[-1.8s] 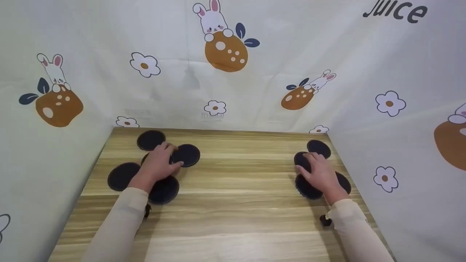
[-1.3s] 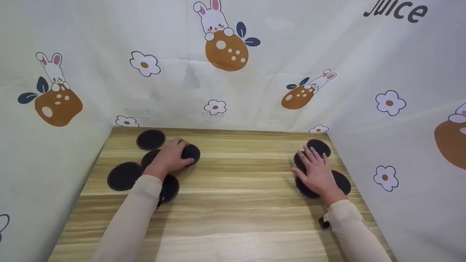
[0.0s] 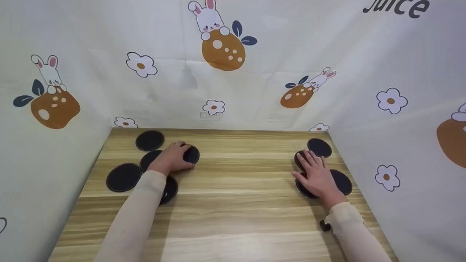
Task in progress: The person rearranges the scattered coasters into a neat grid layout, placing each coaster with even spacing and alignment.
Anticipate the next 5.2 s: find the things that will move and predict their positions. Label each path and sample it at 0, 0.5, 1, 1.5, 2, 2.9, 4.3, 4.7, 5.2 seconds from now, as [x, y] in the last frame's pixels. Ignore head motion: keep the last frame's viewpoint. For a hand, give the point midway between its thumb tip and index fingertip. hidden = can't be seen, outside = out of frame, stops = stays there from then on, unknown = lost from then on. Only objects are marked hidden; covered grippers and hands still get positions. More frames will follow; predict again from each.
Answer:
round black coaster: [186, 155] [187, 154] [196, 146] [205, 140] [210, 138] [212, 142] stops
left hand: [190, 157] [190, 156] [197, 147] [206, 142] [211, 140] [213, 144] [204, 148] [187, 159] [170, 173]

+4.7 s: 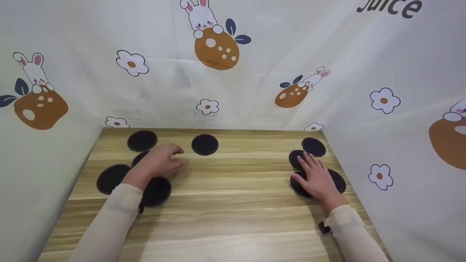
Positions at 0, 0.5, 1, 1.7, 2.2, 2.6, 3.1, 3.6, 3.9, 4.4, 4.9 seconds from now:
round black coaster: [154, 191] [154, 191] [154, 191] [154, 191] [154, 190] [154, 190] [155, 192] [161, 188] [172, 178] [194, 161] [208, 149]
left hand: [180, 160] [163, 175] [155, 179] [151, 187] [154, 192] [154, 193] [153, 195] [159, 189] [171, 180] [192, 164] [206, 153]

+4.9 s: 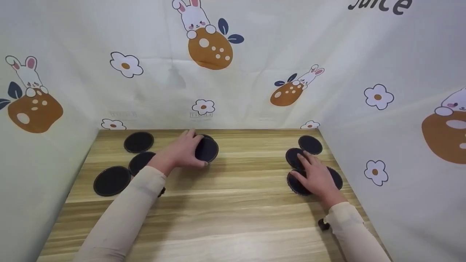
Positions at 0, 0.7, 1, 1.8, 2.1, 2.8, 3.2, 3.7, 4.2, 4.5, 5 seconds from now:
round black coaster: [204, 149] [219, 141] [224, 139] [230, 134] [229, 135] [228, 141] stops
left hand: [202, 153] [217, 144] [221, 142] [227, 139] [227, 140] [226, 144] [226, 145] [226, 147] [226, 146] [226, 146] [219, 145]

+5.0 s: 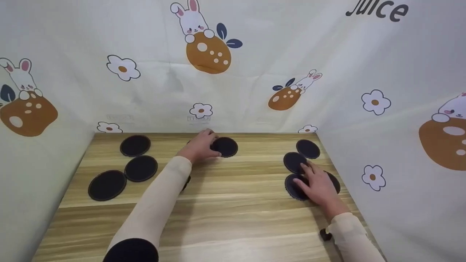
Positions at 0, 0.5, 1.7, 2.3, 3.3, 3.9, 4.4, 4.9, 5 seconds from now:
round black coaster: [299, 187] [299, 187] [299, 187] [299, 187] [298, 187] [295, 185] [285, 176] [276, 165] [273, 163]
left hand: [217, 149] [204, 155] [205, 163] stops

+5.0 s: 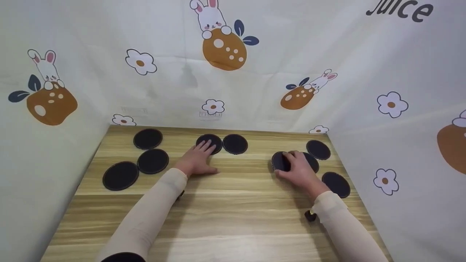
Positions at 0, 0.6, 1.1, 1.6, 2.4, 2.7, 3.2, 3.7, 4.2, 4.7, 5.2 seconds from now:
round black coaster: [283, 162] [273, 151] [270, 146] [267, 141] [263, 142] [261, 144] stops
right hand: [276, 164] [265, 153] [262, 148] [260, 143] [256, 143] [254, 144] [253, 145] [253, 145] [252, 146] [253, 146] [268, 149]

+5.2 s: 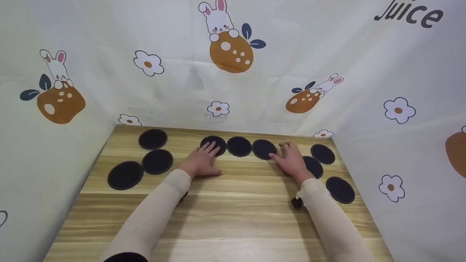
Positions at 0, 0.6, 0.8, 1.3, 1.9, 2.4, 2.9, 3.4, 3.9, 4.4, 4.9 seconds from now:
right hand: [272, 152] [295, 159] [301, 161] [307, 163] [309, 164] [307, 165] [303, 170] [303, 169] [304, 168] [304, 167] [299, 167]

